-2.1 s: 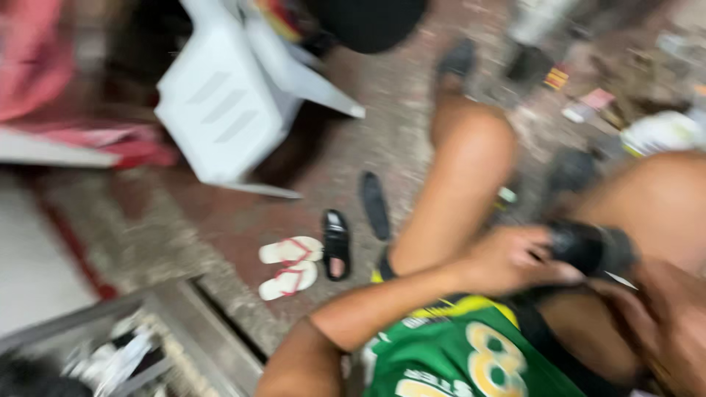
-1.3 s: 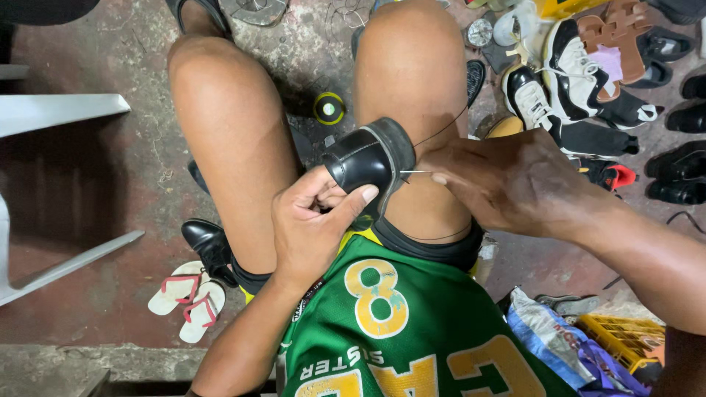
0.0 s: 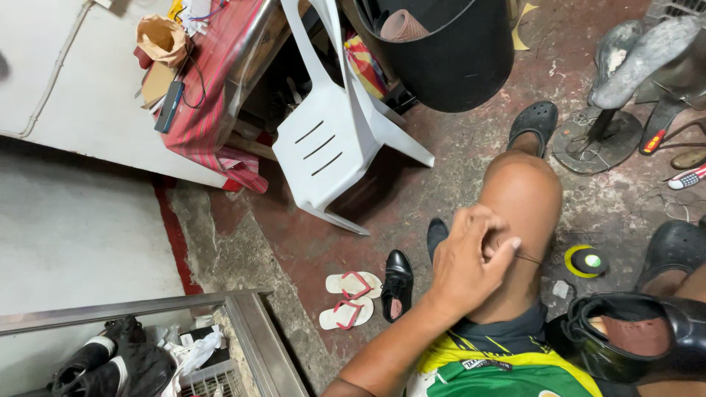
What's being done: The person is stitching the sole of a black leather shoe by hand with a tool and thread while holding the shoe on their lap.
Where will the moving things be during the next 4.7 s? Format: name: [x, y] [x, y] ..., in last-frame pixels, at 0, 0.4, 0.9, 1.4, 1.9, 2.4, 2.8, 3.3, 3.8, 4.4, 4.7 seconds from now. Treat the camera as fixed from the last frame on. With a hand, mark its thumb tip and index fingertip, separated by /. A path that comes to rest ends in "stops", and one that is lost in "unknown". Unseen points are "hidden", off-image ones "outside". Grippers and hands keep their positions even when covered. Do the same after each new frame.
black leather shoe: [634, 336] [693, 356] [622, 319] [608, 300] [602, 299] [607, 297] [608, 296] [643, 289] stops
stitching awl: hidden hidden [703, 382] [686, 349] [682, 343] outside outside outside [648, 344] [634, 341] outside
black thread: [529, 260] [614, 294] outside outside outside outside [696, 352] [683, 349] [676, 324] [646, 327] [676, 348]
left hand: [517, 249]/[515, 242] [674, 352]/[675, 341] [572, 292]/[579, 304] [577, 303]/[579, 312] [565, 297]/[551, 299] [570, 303]/[547, 302] [556, 280]/[562, 276] [661, 339]/[670, 326] [605, 280]/[604, 262] [600, 283]/[608, 262] [605, 296]/[628, 273]
right hand: [649, 302]/[641, 276] [670, 330]/[663, 305] [701, 379]/[702, 372] [685, 364]/[692, 350] [693, 363]/[694, 348] [643, 338]/outside outside [662, 368]/outside [631, 339]/[658, 332] [618, 338]/[643, 341] [682, 389]/[696, 392]

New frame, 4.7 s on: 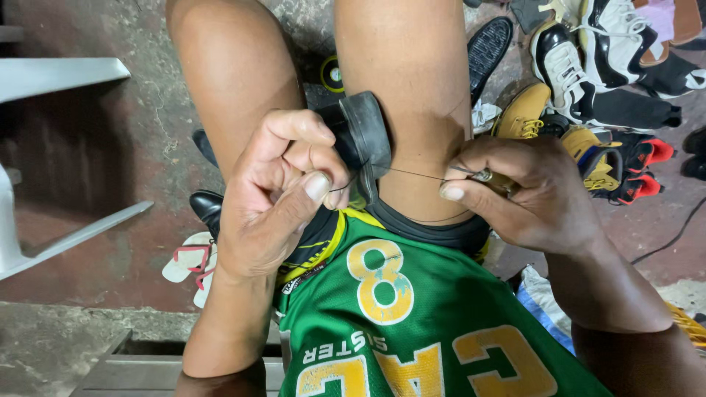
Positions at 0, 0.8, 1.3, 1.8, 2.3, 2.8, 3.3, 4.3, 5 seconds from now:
black leather shoe: [355, 138] [358, 153] [351, 148] [344, 143] [380, 139] [363, 148] [368, 149] [363, 138] [373, 136]
stitching awl: [485, 176] [469, 181] [458, 185] [415, 153] [479, 151] [446, 158] [446, 158] [469, 159] [412, 166]
black thread: [408, 173] [411, 136] [410, 184] [405, 153] [397, 113] [256, 177] [260, 140] [412, 161] [456, 97]
left hand: [326, 177]/[327, 136] [404, 210]/[340, 93] [313, 178]/[303, 141] [323, 166]/[307, 180] [353, 170]/[347, 161] [184, 178]/[176, 210] [344, 175]/[345, 160] [333, 170]/[343, 142] [361, 183]/[334, 188]
right hand: [446, 187]/[456, 179] [603, 86]/[614, 72] [435, 192]/[421, 146] [360, 184]/[364, 118] [413, 171]/[440, 111] [389, 176]/[406, 115] [389, 180]/[398, 113] [435, 167]/[450, 165] [388, 153]/[408, 165]

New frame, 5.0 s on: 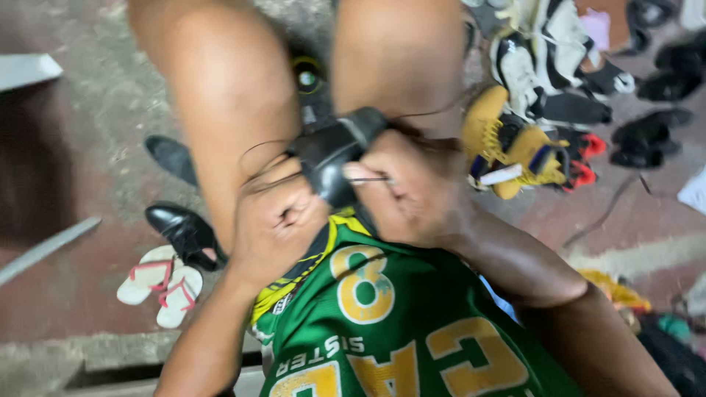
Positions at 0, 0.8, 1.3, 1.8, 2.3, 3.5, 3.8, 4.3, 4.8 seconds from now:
black leather shoe: [334, 152] [308, 160] [306, 159] [315, 163] [313, 159] [303, 161] [319, 157] [338, 160] [334, 160]
stitching awl: [377, 180] [467, 192] [350, 174] [359, 174] [364, 172] [361, 171] [360, 170] [427, 152] [419, 152]
black thread: [414, 115] [373, 132] [373, 132] [373, 132] [373, 132] [373, 132] [373, 132] [121, 198] [378, 230]
left hand: [327, 200]/[300, 208] [311, 177]/[313, 158] [314, 184]/[311, 161] [326, 191]/[318, 178] [318, 190]/[313, 170] [315, 190]/[310, 177] [313, 199]/[304, 183] [148, 209]/[147, 204] [294, 203]/[279, 205]
right hand: [351, 169]/[373, 178] [438, 159]/[417, 140] [387, 184]/[354, 163] [409, 211]/[372, 176] [394, 184]/[392, 174] [336, 178]/[352, 171] [369, 174]/[373, 160] [422, 157]/[418, 142] [408, 158]/[414, 152]

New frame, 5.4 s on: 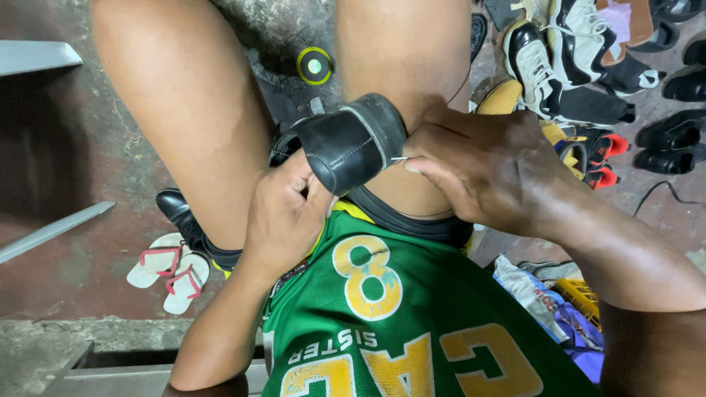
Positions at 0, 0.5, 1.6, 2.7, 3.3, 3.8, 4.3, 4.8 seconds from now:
black leather shoe: [344, 143] [344, 144] [342, 139] [351, 136] [326, 130] [345, 142] [339, 142] [338, 138]
stitching awl: [406, 159] [398, 160] [487, 135] [432, 168] [370, 184] [493, 109] [456, 172] [413, 148]
black thread: [458, 90] [449, 97] [415, 138] [387, 169] [375, 203] [412, 130] [409, 168] [440, 107]
left hand: [325, 171]/[334, 171] [334, 171]/[335, 180] [317, 171]/[318, 168] [333, 162]/[332, 149] [398, 205]/[369, 106] [405, 204]/[341, 89] [290, 173]/[278, 153] [320, 162]/[299, 180]
right hand: [410, 165]/[418, 153] [406, 167]/[412, 158] [430, 155]/[502, 131] [401, 181]/[410, 159] [389, 178]/[400, 160] [520, 135]/[507, 117] [418, 197]/[413, 135] [359, 177]/[362, 107]

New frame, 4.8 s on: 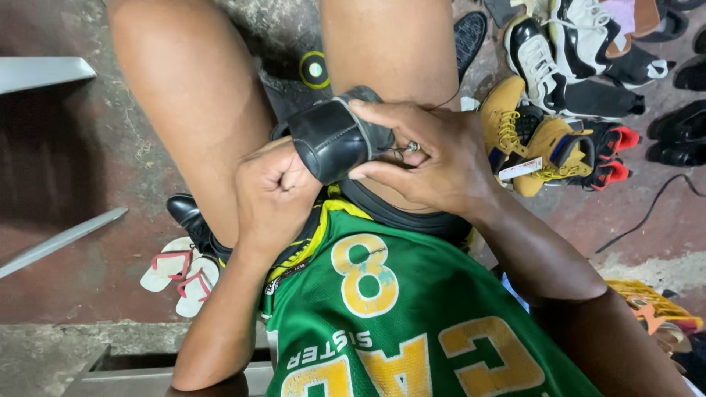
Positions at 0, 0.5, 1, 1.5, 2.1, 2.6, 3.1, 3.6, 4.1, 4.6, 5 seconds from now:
black leather shoe: [336, 137] [339, 135] [398, 128] [387, 124] [367, 134] [347, 142] [336, 139] [335, 140] [323, 130] [325, 139] [318, 134]
stitching awl: [410, 147] [421, 146] [489, 133] [471, 139] [451, 155] [434, 168] [428, 146] [448, 146] [464, 147] [380, 153] [379, 152]
black thread: [439, 107] [245, 175] [210, 163] [210, 163] [430, 165] [403, 166] [385, 142] [391, 124] [404, 89] stops
left hand: [320, 161]/[299, 179] [172, 194]/[160, 221] [339, 172]/[346, 147] [369, 154]/[354, 150] [368, 159]/[360, 148] [341, 174]/[341, 154] [334, 167]/[337, 145] [326, 177]/[337, 160] [316, 166]/[336, 141] [329, 168]/[335, 156] [334, 170]/[330, 155]
right hand: [358, 176]/[359, 106] [367, 170]/[374, 102] [420, 161]/[439, 94] [411, 165]/[426, 93] [442, 197]/[448, 99] [417, 175]/[423, 165] [438, 116]/[436, 134] [422, 109]/[420, 128] [453, 133]/[437, 119] [409, 163]/[388, 141] [417, 170]/[387, 149]

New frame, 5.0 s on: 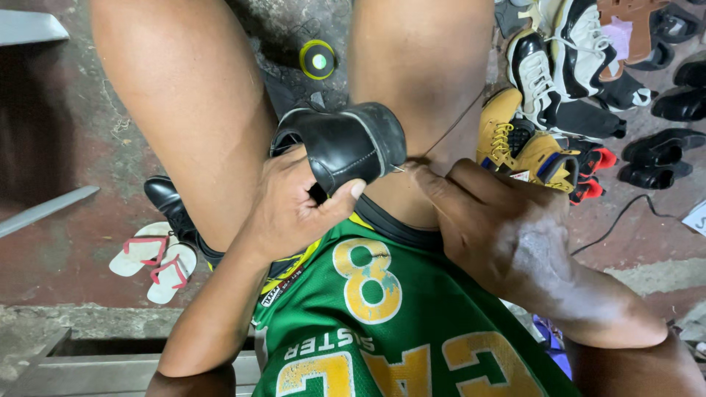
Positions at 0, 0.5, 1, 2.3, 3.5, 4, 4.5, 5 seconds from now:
black leather shoe: [344, 147] [345, 146] [344, 150] [347, 137] [353, 134] [351, 135] [356, 131] [381, 138]
stitching awl: [406, 169] [397, 171] [386, 177] [410, 161] [421, 157] [417, 165] [407, 158] [490, 165]
black thread: [450, 130] [450, 130] [450, 130] [450, 130] [450, 130] [450, 130] [450, 130] [195, 175]
left hand: [356, 183]/[353, 167] [347, 176]/[345, 155] [349, 181]/[348, 160] [361, 176]/[353, 169] [374, 174]/[370, 159] [373, 172]/[365, 163] [374, 168]/[362, 162] [137, 169]/[147, 169]
right hand: [444, 191]/[415, 167] [435, 174]/[413, 168] [411, 182]/[410, 180] [400, 174]/[442, 166] [400, 175]/[461, 165] [462, 207]/[431, 164] [441, 173]/[420, 151] [474, 162]/[472, 151]

